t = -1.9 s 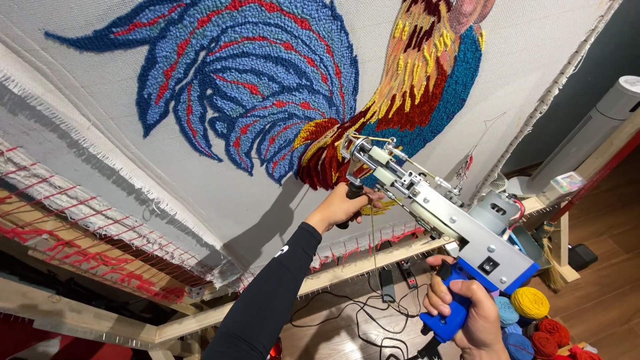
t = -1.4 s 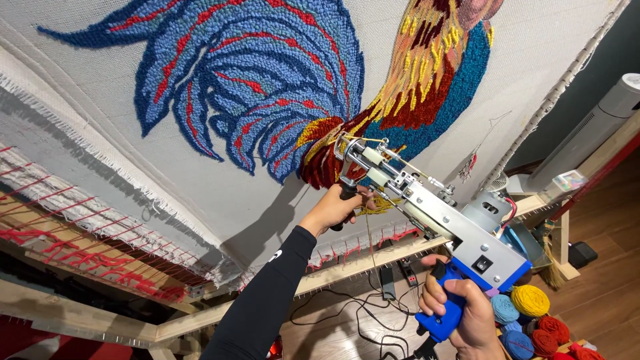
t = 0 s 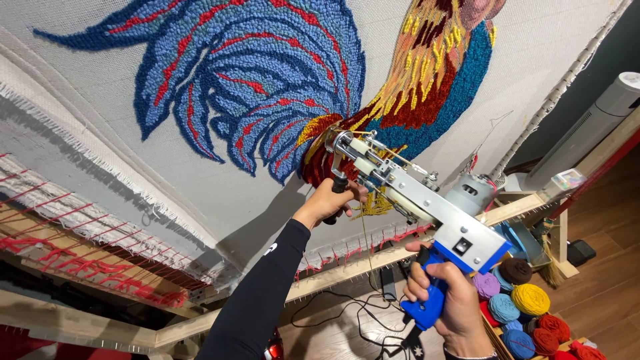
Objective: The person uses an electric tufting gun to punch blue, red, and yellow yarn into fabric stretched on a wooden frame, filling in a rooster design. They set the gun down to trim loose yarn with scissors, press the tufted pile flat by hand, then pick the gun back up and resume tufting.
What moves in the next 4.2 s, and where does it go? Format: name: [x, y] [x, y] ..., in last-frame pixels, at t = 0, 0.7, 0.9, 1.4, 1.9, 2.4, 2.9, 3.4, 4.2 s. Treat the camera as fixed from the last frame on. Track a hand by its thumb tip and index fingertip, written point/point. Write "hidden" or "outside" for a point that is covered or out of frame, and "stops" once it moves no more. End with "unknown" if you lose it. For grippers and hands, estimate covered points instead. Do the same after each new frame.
electric tufting gun with blue handle: [425, 203] [405, 191] [407, 190] [417, 183] [426, 180] [424, 181] [444, 184] [495, 208] [467, 212]
left hand: [354, 193]/[362, 192] [351, 168]/[354, 174] [351, 165]/[351, 169] [356, 160]/[355, 166] [360, 156]/[356, 170] [360, 155]/[353, 167] [373, 169]/[375, 158] [411, 179]/[414, 178] [380, 196]/[389, 195]
right hand: [432, 268]/[410, 247] [397, 250]/[387, 238] [399, 249]/[388, 238] [412, 242]/[395, 230] [419, 239]/[402, 228] [417, 239]/[403, 230] [451, 248]/[425, 230] [511, 275]/[475, 253] [480, 279]/[450, 256]

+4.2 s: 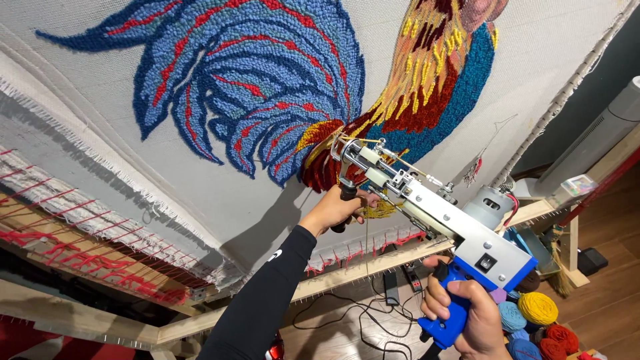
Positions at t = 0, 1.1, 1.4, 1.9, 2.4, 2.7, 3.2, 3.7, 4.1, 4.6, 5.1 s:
electric tufting gun with blue handle: [446, 218] [398, 189] [408, 185] [415, 183] [422, 184] [453, 203] [472, 211] [443, 217] [434, 216] [424, 214] [418, 213]
left hand: [363, 200]/[373, 199] [341, 164]/[343, 168] [343, 162]/[346, 165] [350, 159]/[348, 168] [354, 163]/[357, 163] [373, 178]/[377, 172] [389, 182]/[394, 180] [366, 196]/[370, 192] [358, 197]/[363, 193] [355, 198]/[355, 194] [352, 196]/[355, 196]
right hand: [454, 285]/[426, 262] [390, 248]/[378, 238] [398, 245]/[384, 234] [403, 242]/[389, 234] [414, 244]/[394, 228] [457, 264]/[427, 243] [479, 277]/[448, 254] [450, 284]/[424, 261] [440, 282]/[415, 260] [427, 279]/[405, 257] [423, 275]/[400, 254]

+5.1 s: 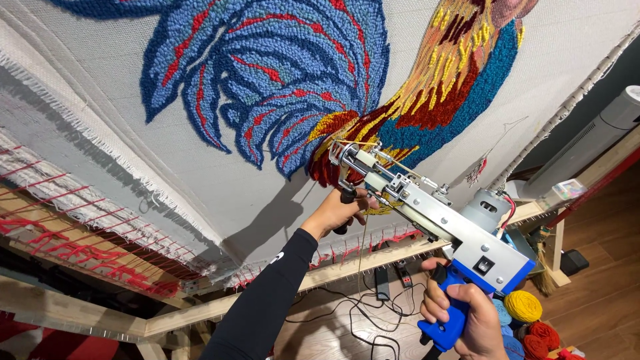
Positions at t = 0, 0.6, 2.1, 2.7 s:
electric tufting gun with blue handle: [444, 222] [405, 200] [431, 200] [492, 215]
left hand: [371, 201]/[372, 201] [350, 177]/[354, 181] [359, 174]/[363, 167] [407, 191]/[409, 190]
right hand: [453, 289]/[425, 265] [401, 263]/[387, 245] [428, 262]/[410, 248] [513, 290]/[474, 261]

